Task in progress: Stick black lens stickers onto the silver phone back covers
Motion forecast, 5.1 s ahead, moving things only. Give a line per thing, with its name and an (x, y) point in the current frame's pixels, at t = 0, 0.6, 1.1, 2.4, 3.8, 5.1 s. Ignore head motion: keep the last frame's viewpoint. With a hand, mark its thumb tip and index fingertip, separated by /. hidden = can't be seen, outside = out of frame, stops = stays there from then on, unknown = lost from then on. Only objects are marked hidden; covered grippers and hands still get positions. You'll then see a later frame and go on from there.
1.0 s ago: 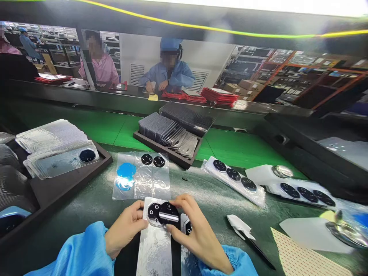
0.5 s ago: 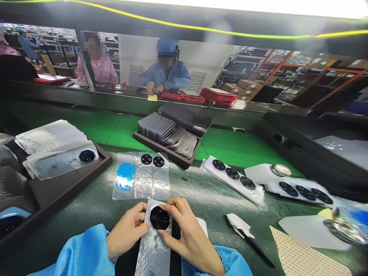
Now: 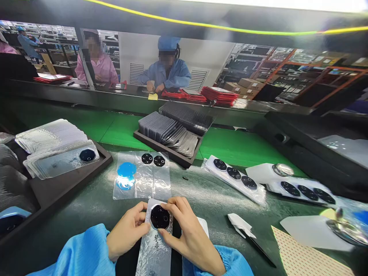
silver phone back cover: (155, 245) (155, 245) (155, 245) (148, 249) (146, 249) (163, 238)
round black lens sticker: (160, 217) (160, 217) (160, 216) (156, 223) (152, 217) (164, 219)
left hand: (155, 226)/(158, 214) (154, 227)/(159, 213) (157, 225)/(160, 213) (151, 216)/(149, 225) (161, 227)/(157, 210) (155, 224)/(153, 222)
right hand: (165, 227)/(160, 210) (165, 228)/(160, 211) (165, 227)/(161, 211) (154, 230)/(158, 218) (165, 212)/(160, 207) unknown

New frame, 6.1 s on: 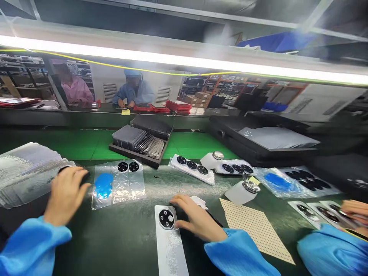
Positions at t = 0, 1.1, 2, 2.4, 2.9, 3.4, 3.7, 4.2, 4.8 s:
silver phone back cover: (170, 247) (125, 235) (130, 235) (127, 239) (128, 240) (132, 224) (133, 222) (133, 224) (131, 228)
round black lens sticker: (133, 166) (132, 169) (132, 170) (135, 169) (137, 187) (144, 191) (144, 191) (143, 192) (135, 212)
left hand: (94, 184)/(94, 175) (124, 235)/(120, 203) (125, 240)/(124, 205) (124, 238)/(124, 208) (122, 229)/(122, 206) (130, 210)/(130, 195) (128, 210)/(129, 196) (129, 209)/(129, 196) (130, 213)/(130, 198)
right hand: (175, 221)/(169, 206) (131, 170)/(133, 165) (135, 174)/(132, 168) (136, 172)/(135, 166) (141, 192)/(137, 180) (146, 196)/(144, 186) (146, 196)/(145, 187) (145, 197)/(144, 188) (137, 225)/(133, 203)

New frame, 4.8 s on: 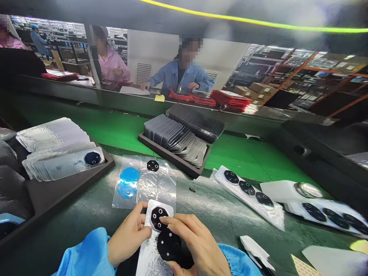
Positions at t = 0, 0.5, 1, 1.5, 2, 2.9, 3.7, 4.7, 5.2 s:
round black lens sticker: (169, 245) (164, 245) (160, 246) (188, 205) (187, 207) (185, 209) (167, 252) (183, 225) (188, 211)
right hand: (167, 258)/(166, 226) (162, 259)/(160, 231) (161, 261)/(156, 233) (193, 217)/(186, 202) (190, 214)/(184, 201) (186, 216)/(182, 202) (164, 272)/(161, 237) (186, 240)/(180, 213) (189, 219)/(187, 203)

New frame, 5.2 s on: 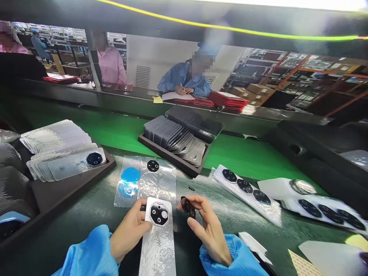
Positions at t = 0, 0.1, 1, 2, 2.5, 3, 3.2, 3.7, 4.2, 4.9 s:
left hand: (153, 226)/(155, 204) (153, 226)/(155, 204) (156, 224)/(156, 204) (158, 225)/(156, 203) (157, 224)/(156, 203) (156, 224)/(156, 204) (157, 224)/(157, 204) (159, 222)/(157, 205) stops
right hand: (189, 216)/(187, 201) (187, 214)/(187, 200) (184, 211)/(184, 200) stops

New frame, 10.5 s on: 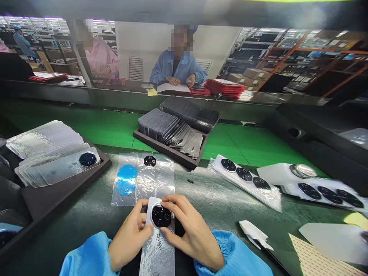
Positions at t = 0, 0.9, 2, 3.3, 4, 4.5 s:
silver phone back cover: (158, 244) (156, 247) (151, 252) (151, 248) stops
round black lens sticker: (162, 215) (160, 217) (158, 224) (155, 218) stops
left hand: (156, 224)/(156, 204) (152, 226)/(156, 208) (156, 216)/(157, 211) (150, 208)/(154, 209) (152, 212)/(153, 212) (150, 209)/(150, 211)
right hand: (165, 224)/(160, 206) (161, 228)/(160, 208) (155, 239)/(158, 217) (166, 212)/(163, 204) (155, 222)/(163, 198) (163, 218)/(160, 199)

